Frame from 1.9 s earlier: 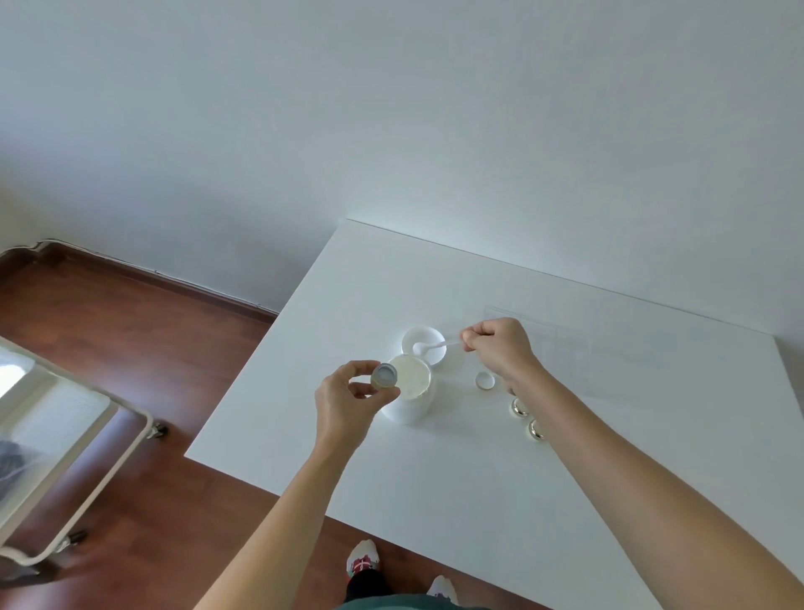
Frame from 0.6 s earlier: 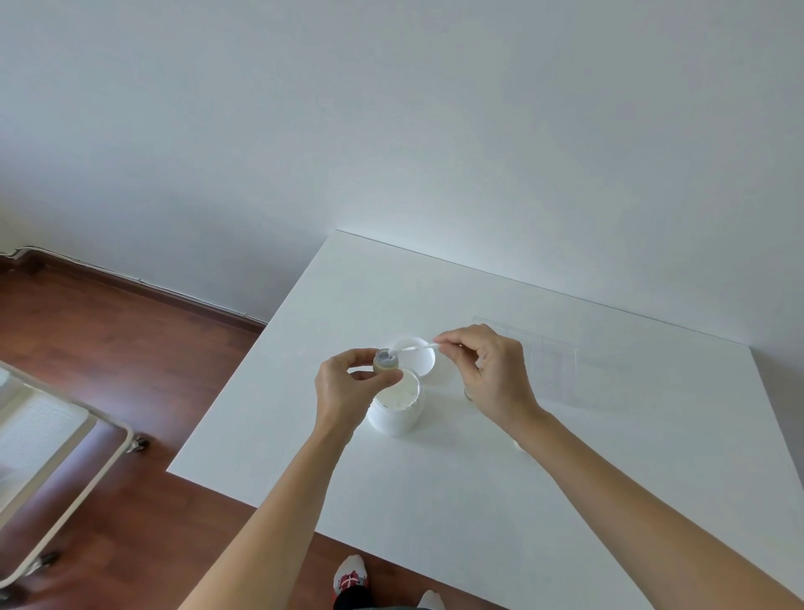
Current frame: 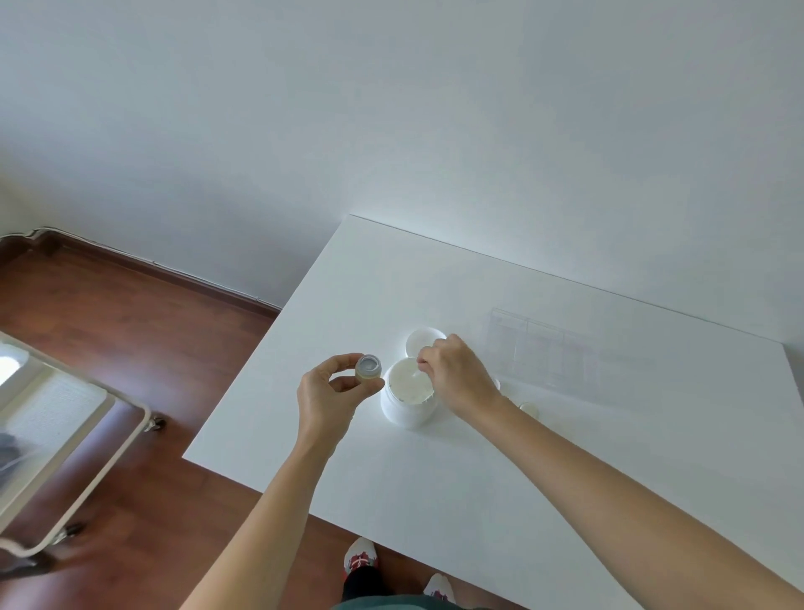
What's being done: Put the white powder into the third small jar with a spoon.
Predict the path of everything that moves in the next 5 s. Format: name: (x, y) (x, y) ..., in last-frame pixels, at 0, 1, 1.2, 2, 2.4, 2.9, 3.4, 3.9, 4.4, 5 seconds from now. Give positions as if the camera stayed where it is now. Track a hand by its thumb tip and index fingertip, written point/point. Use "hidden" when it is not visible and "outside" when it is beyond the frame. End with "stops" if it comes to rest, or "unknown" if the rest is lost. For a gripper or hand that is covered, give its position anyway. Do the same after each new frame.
small clear plastic spoon: (418, 371) (448, 348) (449, 330) (436, 348) (442, 352) (448, 348) (435, 362) (425, 375) (456, 330) (448, 331)
small cream jar: (368, 369) (387, 371) (407, 364) (416, 350) (416, 351) (383, 359) (364, 368) (369, 367) (398, 359) (417, 348)
left hand: (383, 383)/(368, 363) (398, 389)/(387, 364) (417, 384)/(406, 360) (432, 365)/(417, 347) (431, 366)/(417, 346) (396, 375)/(384, 353) (372, 383)/(367, 358) (375, 382)/(369, 358) (401, 375)/(400, 350) (416, 358)/(423, 338)
right hand: (429, 360)/(426, 368) (477, 337)/(472, 345) (481, 318)/(476, 328) (458, 347)/(454, 343) (473, 352)/(469, 348) (469, 344)/(464, 350) (439, 373)/(428, 378) (460, 363)/(460, 373) (490, 324)/(485, 330) (481, 314)/(474, 323)

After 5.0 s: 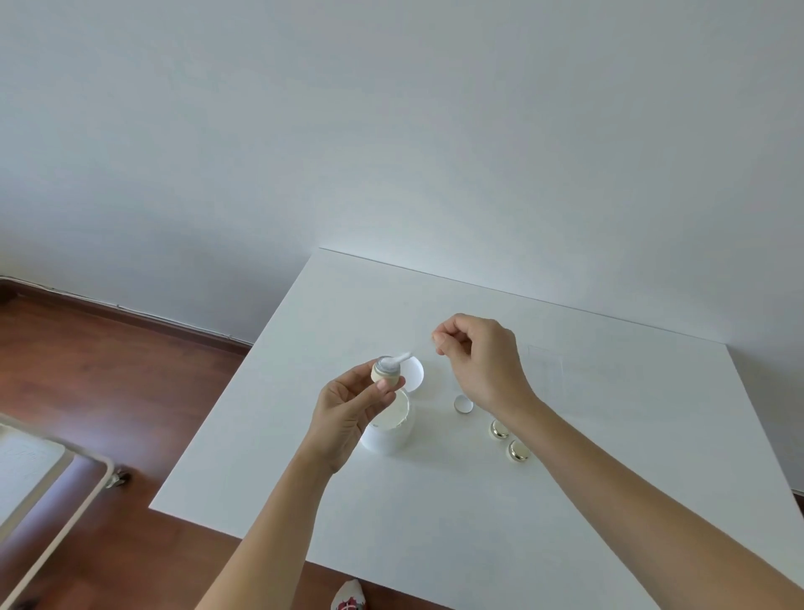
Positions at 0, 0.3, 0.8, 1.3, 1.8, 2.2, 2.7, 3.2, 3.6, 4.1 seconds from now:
small clear plastic spoon: (413, 352) (408, 359) (420, 344) (401, 378) (388, 403) (408, 385) (413, 349) (405, 353) (406, 356) (419, 352)
small cream jar: (386, 371) (380, 366) (369, 365) (335, 386) (333, 390) (341, 388) (379, 379) (380, 368) (378, 366) (361, 369)
left hand: (385, 381)/(391, 361) (376, 376)/(386, 360) (365, 377)/(369, 358) (325, 392)/(334, 375) (328, 408)/(331, 382) (341, 404)/(342, 383) (382, 393)/(381, 372) (379, 383)/(384, 362) (376, 383)/(383, 361) (360, 382)/(366, 360)
right hand: (443, 334)/(436, 343) (441, 355)/(435, 355) (456, 342)/(448, 344) (407, 382)/(394, 385) (408, 386)/(396, 391) (438, 370)/(432, 383) (446, 335)/(438, 344) (438, 343)/(431, 348) (444, 350)/(434, 351) (452, 349)/(442, 354)

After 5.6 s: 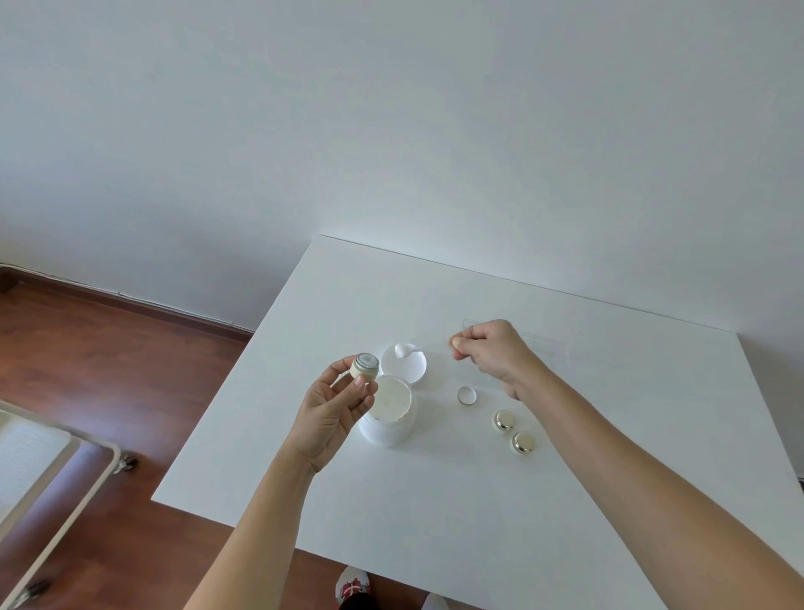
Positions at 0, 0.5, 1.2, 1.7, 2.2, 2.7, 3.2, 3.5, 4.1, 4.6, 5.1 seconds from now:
small clear plastic spoon: (426, 347) (414, 338) (414, 355) (426, 342) (423, 361) (417, 347) (408, 365) (411, 369) (419, 350) (407, 363) (426, 348)
small cream jar: (364, 367) (384, 359) (380, 356) (378, 359) (377, 362) (374, 368) (372, 366) (372, 362) (371, 359) (376, 360) (370, 356)
left hand: (361, 381)/(365, 363) (375, 366)/(393, 355) (367, 358)/(393, 354) (367, 365)/(387, 351) (366, 371)/(383, 346) (361, 374)/(380, 356) (366, 377)/(374, 355) (377, 381)/(367, 356) (378, 378)/(363, 356) (374, 373)/(374, 355) (369, 371)/(366, 352)
right hand: (458, 340)/(449, 346) (448, 324)/(439, 331) (449, 343)/(439, 343) (465, 329)/(455, 331) (459, 344)/(449, 351) (454, 329)/(442, 330) (449, 339)/(438, 340) (451, 344)/(439, 345) (456, 337)/(445, 340) (448, 359)/(436, 348) (468, 343)/(456, 339)

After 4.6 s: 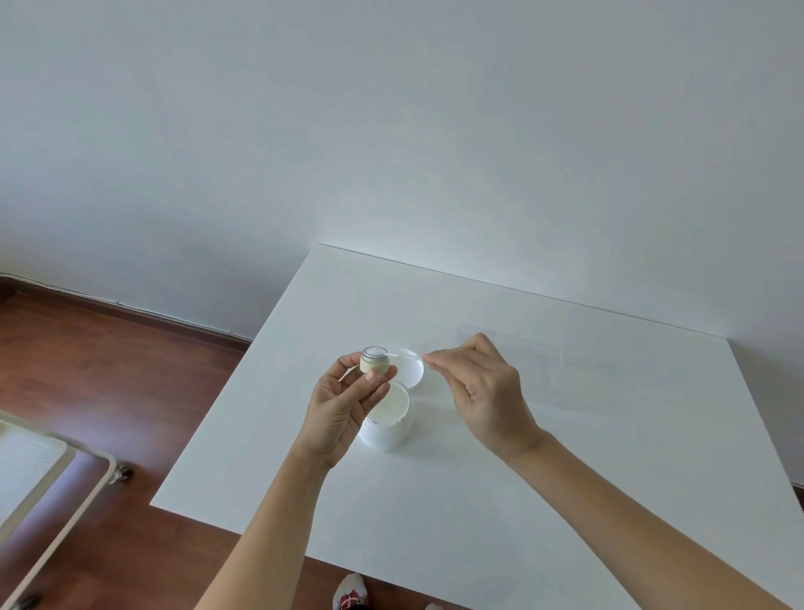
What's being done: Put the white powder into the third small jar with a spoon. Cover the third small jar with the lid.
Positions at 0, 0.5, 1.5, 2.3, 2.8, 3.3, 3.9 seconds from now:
small clear plastic spoon: (403, 356) (421, 343) (409, 380) (416, 385) stops
small cream jar: (374, 362) (369, 359) (359, 369) (399, 375) (454, 363) (486, 356) (490, 368)
small gold lid: (462, 401) (462, 401) hidden hidden (490, 346) (494, 350) (501, 367)
left hand: (373, 375)/(372, 358) (367, 373)/(364, 355) (363, 386)/(352, 364) (398, 391)/(395, 368) (454, 380)/(448, 360) (495, 377)/(487, 355) (498, 385)/(492, 365)
right hand: (444, 361)/(433, 350) (463, 344)/(451, 341) (425, 387)/(420, 394) (477, 412)/(461, 396) (488, 340)/(503, 346) (492, 363)/(491, 335) (495, 361)/(508, 367)

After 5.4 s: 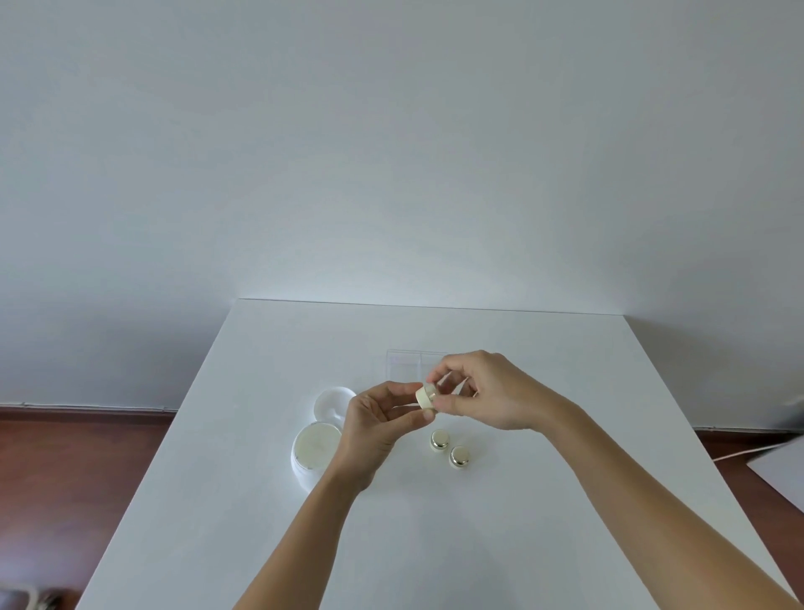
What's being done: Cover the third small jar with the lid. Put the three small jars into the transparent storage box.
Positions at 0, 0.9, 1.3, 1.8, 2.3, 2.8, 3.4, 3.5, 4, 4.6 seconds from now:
small cream jar: (425, 397) (446, 419) (431, 430) (412, 412) (403, 370) (403, 386) stops
small gold lid: (432, 394) (454, 416) (434, 424) (413, 408) (403, 368) (403, 384) stops
small jar with gold lid: (459, 458) (459, 458) (459, 458) (457, 451) (469, 414) (459, 402) (425, 361) (413, 360) (391, 377) (394, 375)
left hand: (432, 413)/(427, 392) (457, 435)/(444, 422) (441, 436)/(435, 418) (419, 420)/(409, 408) (403, 380)/(403, 365) (401, 392)/(407, 382) (396, 400)/(390, 344) stops
right hand: (427, 396)/(431, 390) (444, 413)/(455, 416) (480, 436)/(479, 437) (461, 458)/(456, 448) (467, 421)/(466, 413) (456, 409)/(456, 396) (421, 371)/(424, 357) (409, 366)/(410, 356) (398, 384)/(395, 376) (442, 424)/(444, 416)

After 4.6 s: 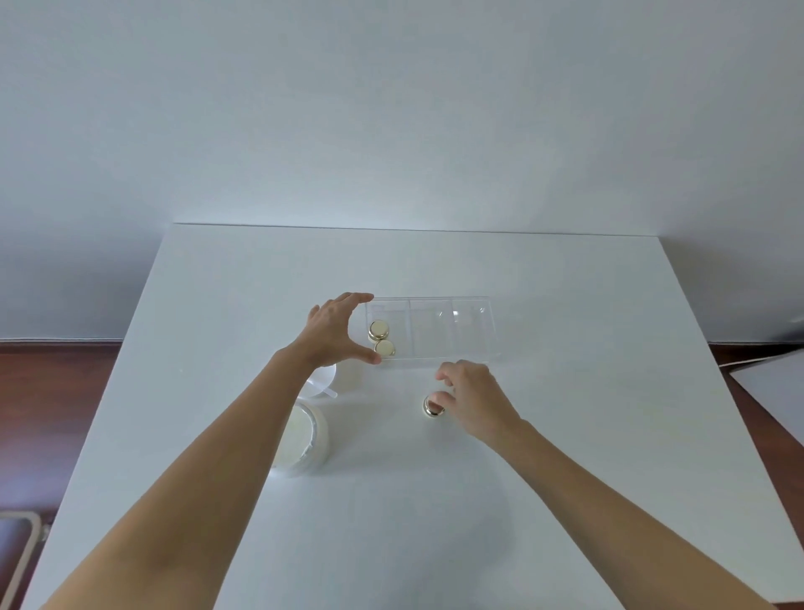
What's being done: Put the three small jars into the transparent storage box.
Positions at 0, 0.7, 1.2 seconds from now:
small jar with gold lid: (433, 406) (411, 326) (393, 324)
right hand: (438, 392)/(440, 380) (413, 335)/(414, 324) (402, 311)/(396, 313)

